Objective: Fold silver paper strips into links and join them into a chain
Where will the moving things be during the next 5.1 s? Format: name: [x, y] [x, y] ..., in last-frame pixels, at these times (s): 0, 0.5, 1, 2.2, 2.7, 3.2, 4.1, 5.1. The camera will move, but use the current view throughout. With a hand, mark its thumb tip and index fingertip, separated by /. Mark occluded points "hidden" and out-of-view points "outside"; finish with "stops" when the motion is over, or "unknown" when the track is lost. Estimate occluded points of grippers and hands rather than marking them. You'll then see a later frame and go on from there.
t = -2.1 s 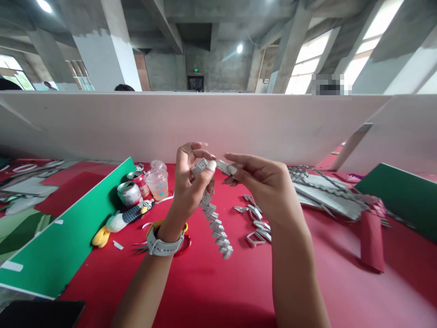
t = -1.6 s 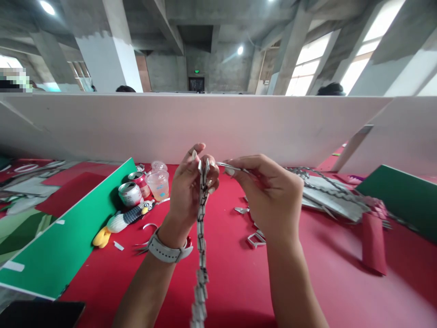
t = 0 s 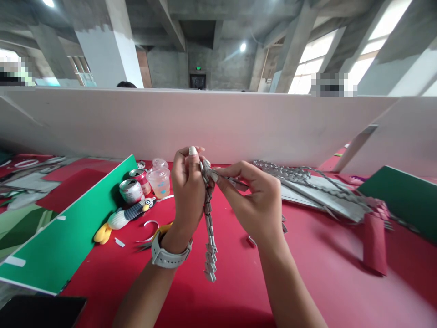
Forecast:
silver zigzag paper chain: [210, 223] [208, 221] [208, 220] [217, 219] [224, 215] [230, 211] [233, 223] [231, 229]
folded silver paper link: [227, 179] [229, 185] [222, 182] [238, 171] [244, 169] [245, 172] [249, 175] [245, 176]
left hand: [198, 145]/[203, 153] [199, 147]/[201, 152] [204, 150]/[207, 153] [231, 162]/[230, 161] [236, 168]/[236, 163] [234, 169]/[235, 162] [232, 177]/[232, 168] [226, 176]/[236, 166]
right hand: [222, 178]/[216, 179] [222, 183]/[213, 186] [226, 180]/[219, 181] [244, 168]/[250, 159] [251, 169]/[255, 160] [245, 173]/[247, 160] [246, 176]/[248, 165] [241, 177]/[239, 166]

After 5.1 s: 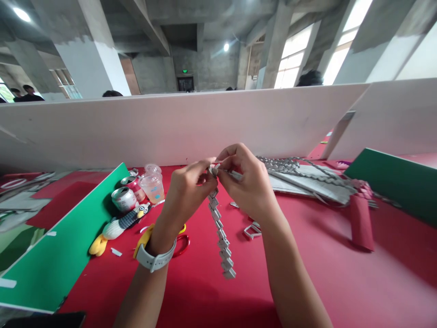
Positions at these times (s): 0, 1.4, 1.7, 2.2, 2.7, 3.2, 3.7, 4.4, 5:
silver zigzag paper chain: [218, 223] [205, 207] [200, 212] [200, 202] [196, 202] [204, 207] [220, 199] [228, 194] [222, 199]
folded silver paper link: [227, 172] [230, 172] [219, 169] [223, 169] [221, 170] [222, 166] [224, 161] [227, 160] [223, 166]
left hand: [211, 174]/[219, 163] [205, 170]/[205, 165] [202, 169]/[202, 153] [207, 167]/[220, 155] [206, 166]/[215, 159] [208, 163]/[211, 152] [210, 161]/[208, 148] [213, 168]/[214, 153] [208, 171]/[210, 161]
right hand: [224, 173]/[220, 163] [227, 172]/[227, 165] [222, 172]/[219, 164] [222, 172]/[220, 163] [220, 171]/[217, 162] [220, 168]/[222, 158] [223, 164]/[227, 145] [228, 162]/[232, 138] [229, 168]/[225, 163]

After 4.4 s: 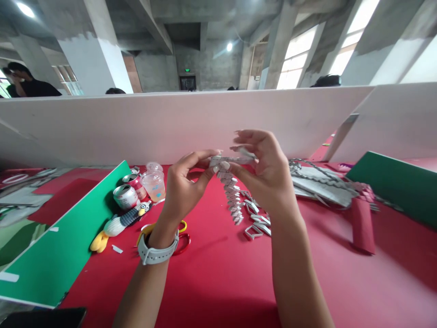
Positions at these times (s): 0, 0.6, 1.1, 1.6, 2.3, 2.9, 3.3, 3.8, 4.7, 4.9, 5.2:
silver zigzag paper chain: [232, 193] [226, 198] [221, 197] [220, 192] [224, 193] [224, 202] [227, 194] [226, 192] [215, 194] [219, 195] [224, 197]
folded silver paper link: [232, 159] [229, 165] [228, 163] [226, 164] [220, 166] [217, 170] [216, 171] [216, 165] [221, 159] [222, 160] [225, 161]
left hand: [218, 167]/[219, 152] [213, 170]/[215, 160] [209, 171]/[221, 165] [219, 173]/[224, 168] [218, 164]/[208, 158] [213, 165]/[206, 159] [214, 168]/[210, 164] [209, 163]/[211, 159] [212, 170]/[215, 166] [213, 171]/[216, 166] [217, 168]/[220, 163]
right hand: [233, 162]/[238, 137] [234, 167]/[230, 163] [232, 156]/[227, 155] [227, 167]/[223, 158] [227, 167]/[219, 159] [227, 171]/[220, 171] [226, 171]/[220, 173] [223, 161]/[221, 162] [229, 157]/[227, 156] [228, 161]/[225, 152] [233, 162]/[227, 155]

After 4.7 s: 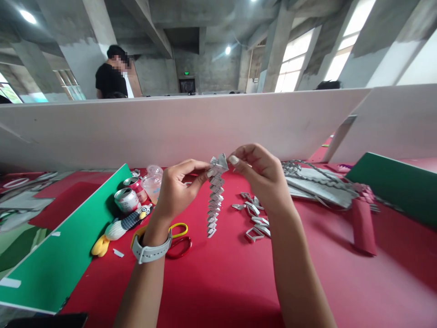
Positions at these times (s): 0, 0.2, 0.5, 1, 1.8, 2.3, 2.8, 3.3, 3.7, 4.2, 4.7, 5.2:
silver zigzag paper chain: [216, 198] [219, 198] [225, 200] [237, 201] [251, 211] [247, 210] [237, 204] [233, 201] [232, 205] [240, 210] [220, 208] [223, 219]
folded silver paper link: [221, 163] [222, 164] [225, 164] [229, 168] [230, 170] [229, 171] [236, 177] [229, 167] [225, 167] [226, 167] [219, 170] [216, 177]
left hand: [212, 174]/[215, 170] [214, 174]/[217, 169] [217, 172]/[220, 167] [225, 173]/[223, 167] [226, 174]/[216, 168] [226, 174]/[215, 167] [227, 180]/[234, 168] [220, 172]/[222, 157] [218, 173]/[218, 161] [220, 173]/[221, 158] [215, 175]/[218, 166] [216, 181]/[208, 162]
right hand: [229, 161]/[227, 160] [228, 165]/[225, 156] [233, 166]/[227, 159] [242, 171]/[231, 170] [248, 175]/[233, 171] [247, 176]/[233, 173] [247, 180]/[235, 182] [245, 172]/[239, 168] [246, 172]/[233, 169] [239, 167]/[233, 166] [234, 171]/[223, 171] [229, 176]/[225, 177]

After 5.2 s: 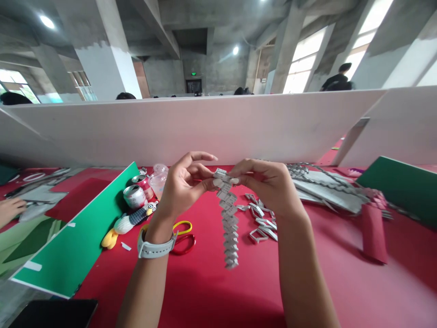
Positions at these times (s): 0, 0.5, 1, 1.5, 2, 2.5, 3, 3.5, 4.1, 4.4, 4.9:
silver zigzag paper chain: [229, 217] [229, 198] [216, 210] [219, 204] [218, 204] [225, 211] [222, 196] [224, 199] [230, 199] [232, 214] [231, 283]
folded silver paper link: [223, 177] [223, 172] [229, 178] [225, 173] [218, 166] [218, 172] [220, 168] [214, 166] [216, 169] [208, 175] hidden
left hand: [222, 180]/[215, 162] [221, 176]/[210, 164] [223, 178]/[223, 166] [219, 176]/[217, 162] [214, 169]/[209, 157] [215, 174]/[212, 156] [217, 167]/[215, 162] [206, 163]/[204, 165] [209, 167]/[211, 166] [207, 170]/[207, 173] [197, 203]/[202, 203]
right hand: [235, 176]/[231, 177] [237, 171]/[234, 165] [248, 178]/[237, 185] [241, 171]/[233, 179] [233, 174]/[228, 174] [233, 173]/[226, 179] [214, 176]/[214, 175] [212, 169]/[213, 172] [214, 174]/[214, 179] [209, 181]/[210, 186] [206, 222]/[211, 220]

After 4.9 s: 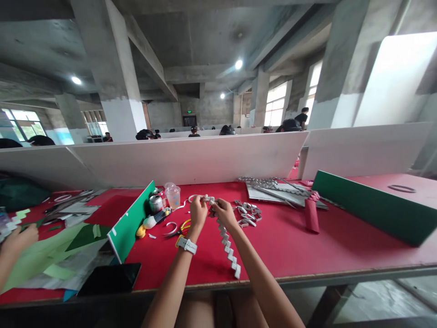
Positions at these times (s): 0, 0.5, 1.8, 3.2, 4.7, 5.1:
silver zigzag paper chain: [225, 237] [229, 266] [226, 264] [226, 270] [225, 277] [241, 270]
left hand: [203, 198]/[206, 198] [213, 219]/[209, 216] [211, 221]/[209, 218] [214, 221]/[216, 225] [213, 222]/[215, 222] [236, 225]/[234, 218]
right hand: [209, 202]/[212, 204] [210, 227]/[214, 225] [216, 225]/[213, 224] [218, 226]/[218, 225] [220, 229]/[221, 220] [243, 224]/[246, 227]

